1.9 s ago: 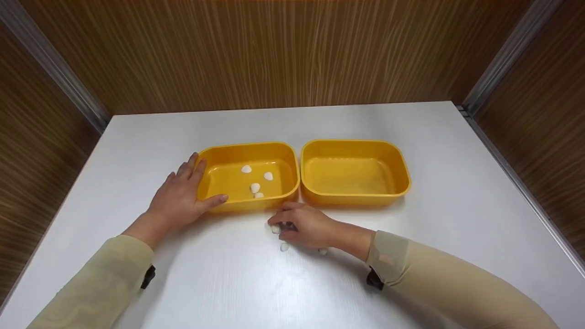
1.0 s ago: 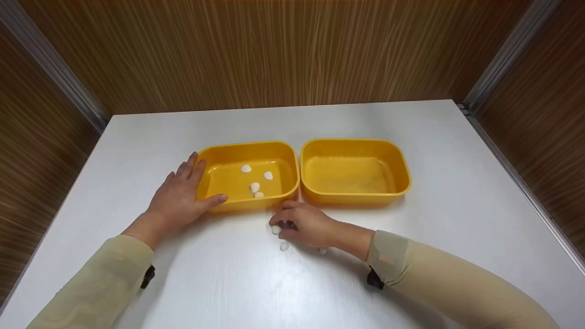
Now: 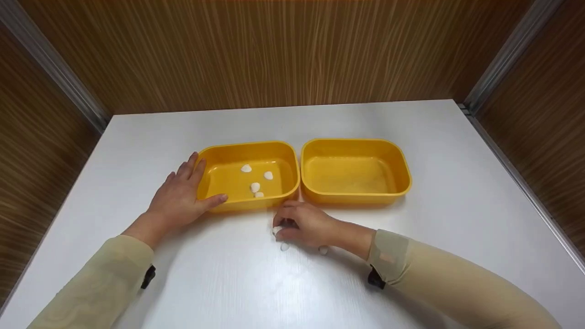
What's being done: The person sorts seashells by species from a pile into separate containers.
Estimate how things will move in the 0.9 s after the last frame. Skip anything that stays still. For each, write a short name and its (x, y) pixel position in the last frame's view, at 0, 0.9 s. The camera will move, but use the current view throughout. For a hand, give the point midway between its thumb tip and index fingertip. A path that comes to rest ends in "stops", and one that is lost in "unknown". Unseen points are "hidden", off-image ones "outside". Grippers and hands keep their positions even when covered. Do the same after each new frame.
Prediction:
small white seashell: (277, 230) (269, 182)
right hand: (282, 230) (272, 182)

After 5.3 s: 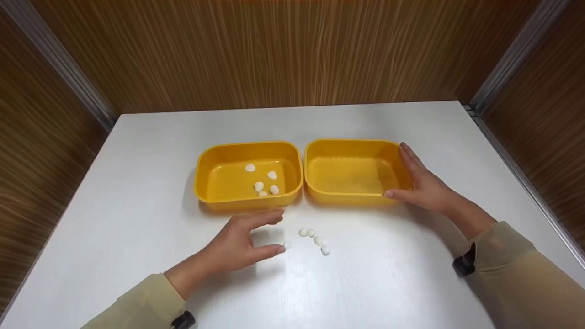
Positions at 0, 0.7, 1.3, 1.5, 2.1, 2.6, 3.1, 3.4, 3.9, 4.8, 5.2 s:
small white seashell: (287, 246) (287, 246) (287, 246) (287, 246) (286, 247) (287, 247) (304, 199) (318, 166) (337, 160) (347, 186) (347, 186)
left hand: (290, 228) (292, 240) (293, 245) (293, 245) (290, 246) (291, 247) (311, 200) (324, 167) (343, 161) (343, 164) (331, 191)

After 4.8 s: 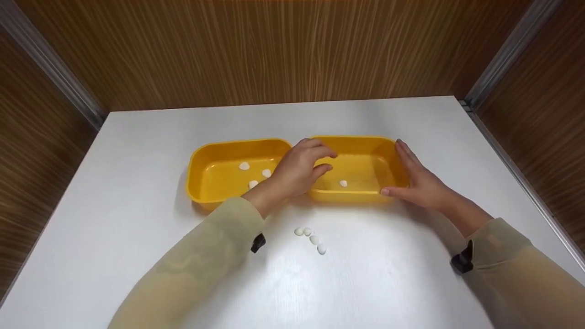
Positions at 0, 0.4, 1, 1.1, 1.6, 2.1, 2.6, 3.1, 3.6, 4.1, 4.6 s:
small white seashell: (299, 231) (299, 231) (299, 231) (299, 231) (299, 231) (299, 231) (299, 231) (298, 233) (299, 234) (299, 233) (319, 192)
left hand: (339, 162) (327, 190) (306, 223) (304, 225) (304, 229) (305, 230) (304, 231) (304, 232) (302, 232) (305, 231) (325, 193)

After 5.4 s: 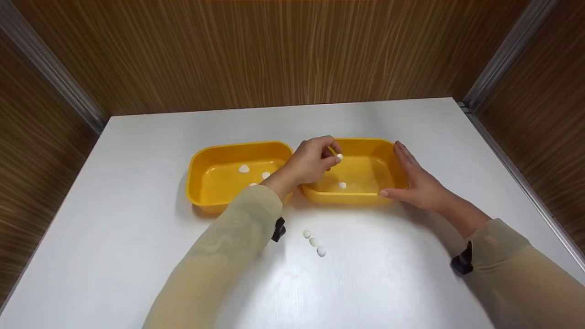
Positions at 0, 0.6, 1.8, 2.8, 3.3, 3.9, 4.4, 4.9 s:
small white seashell: (339, 157) (380, 179) stops
left hand: (345, 155) (339, 158) (314, 227) (313, 232) stops

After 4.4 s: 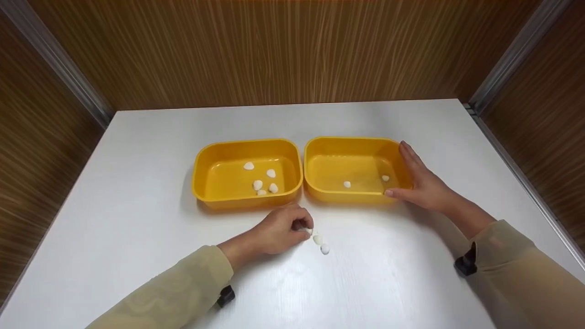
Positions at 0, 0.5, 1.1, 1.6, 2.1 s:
small white seashell: (310, 231) (309, 231) (315, 216) (318, 181) (326, 154)
left hand: (314, 230) (314, 230) (322, 214) (324, 182) (332, 154)

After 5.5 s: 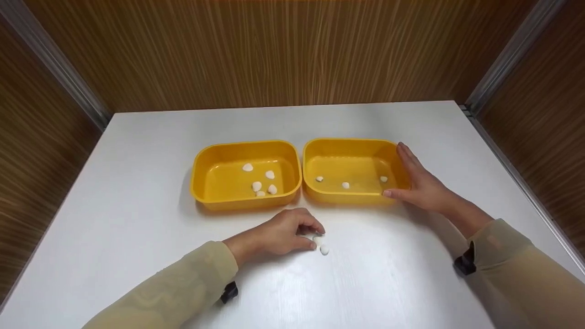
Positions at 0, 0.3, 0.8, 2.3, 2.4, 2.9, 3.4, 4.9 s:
small cream-white seashell: (317, 240) (317, 241) (317, 240) (316, 242) (316, 241) (317, 240) (328, 210) (334, 155)
left hand: (323, 239) (324, 240) (324, 241) (321, 240) (321, 241) (322, 238) (332, 210) (339, 151)

